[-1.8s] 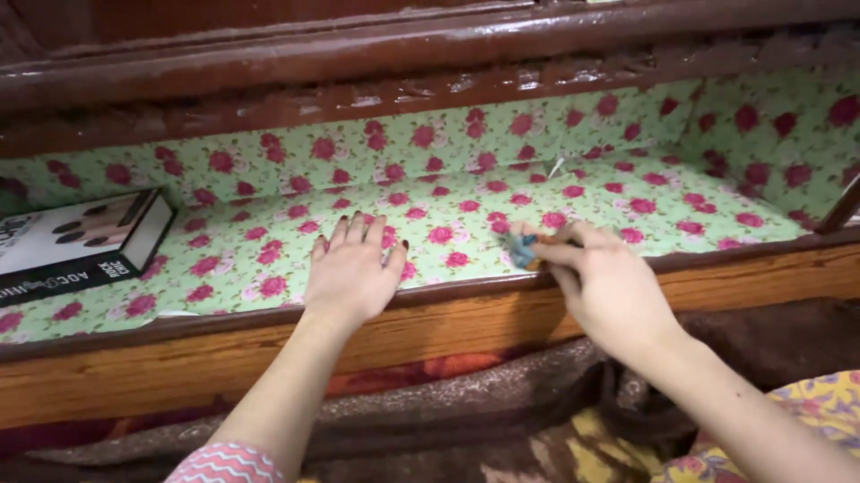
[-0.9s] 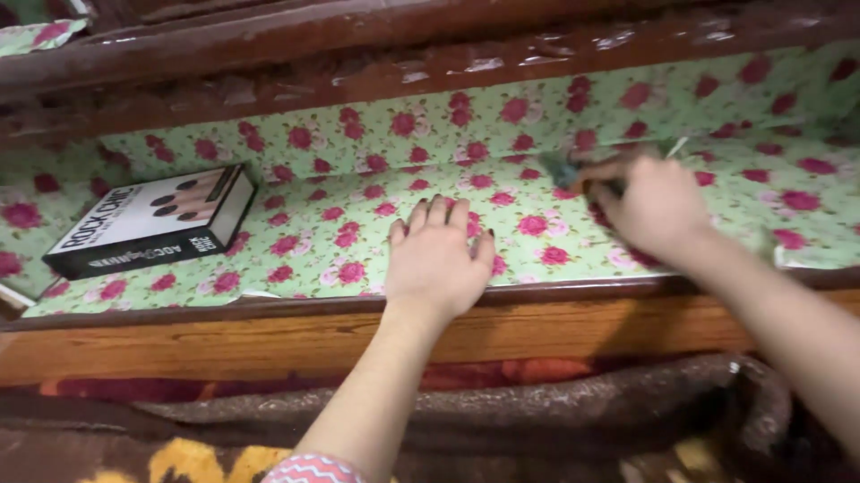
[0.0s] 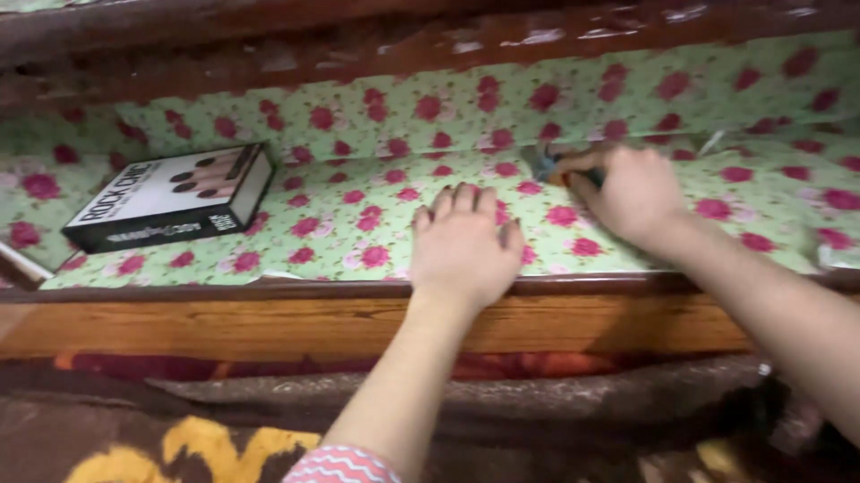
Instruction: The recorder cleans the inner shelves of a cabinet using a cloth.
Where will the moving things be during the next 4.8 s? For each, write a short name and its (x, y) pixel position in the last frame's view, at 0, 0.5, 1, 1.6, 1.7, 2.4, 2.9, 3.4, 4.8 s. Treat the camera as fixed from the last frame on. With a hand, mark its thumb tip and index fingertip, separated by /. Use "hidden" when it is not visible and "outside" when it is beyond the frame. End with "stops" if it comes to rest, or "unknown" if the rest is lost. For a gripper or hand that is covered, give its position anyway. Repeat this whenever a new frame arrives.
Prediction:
small blue and orange cloth: (550, 166) (536, 161) (524, 230) (475, 166) (462, 154) (433, 266) (396, 178) (416, 193) (488, 189)
left hand: (512, 226)/(481, 192) (511, 224)/(482, 187) (478, 232)/(476, 205) (423, 237)/(395, 203) (419, 237)/(393, 200) (412, 216)/(397, 197) (421, 219)/(384, 201) (422, 214)/(370, 172) (397, 240)/(356, 189)
right hand: (573, 185)/(567, 175) (546, 175)/(537, 166) (555, 255)/(540, 235) (492, 179)/(483, 173) (481, 168)/(473, 162) (460, 286)/(446, 266) (408, 190)/(404, 184) (430, 216)/(416, 210) (517, 212)/(517, 206)

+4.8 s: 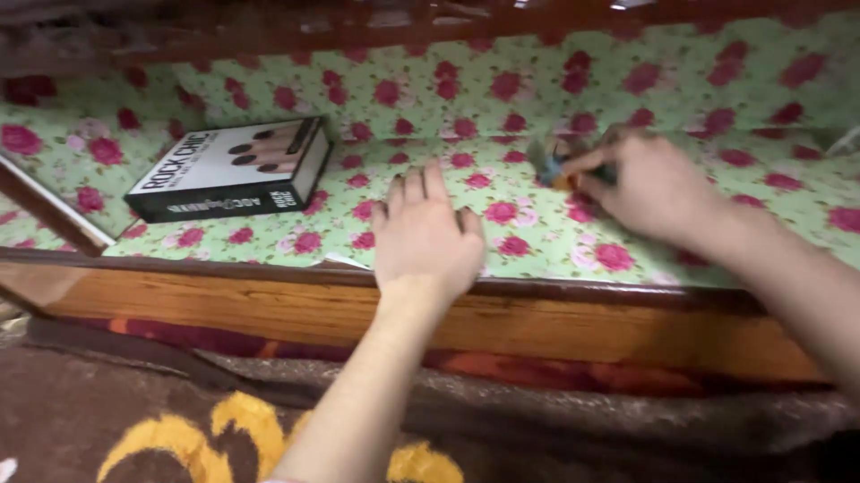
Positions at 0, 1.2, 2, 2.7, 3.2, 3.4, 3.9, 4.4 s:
small blue and orange cloth: (555, 165) (467, 185) (477, 241) (853, 220) (722, 129) (761, 115) outside (764, 176)
left hand: (461, 213)/(421, 159) (472, 192)/(427, 160) (459, 173)/(430, 145) (560, 206)/(525, 172) (660, 199)/(617, 155) (664, 200)/(620, 155) (659, 197)/(631, 152) (651, 198)/(624, 157)
right hand: (587, 191)/(584, 184) (484, 203)/(482, 197) (488, 270)/(478, 252) outside (734, 146)/(725, 135) (785, 128)/(782, 110) outside (802, 201)/(788, 182)

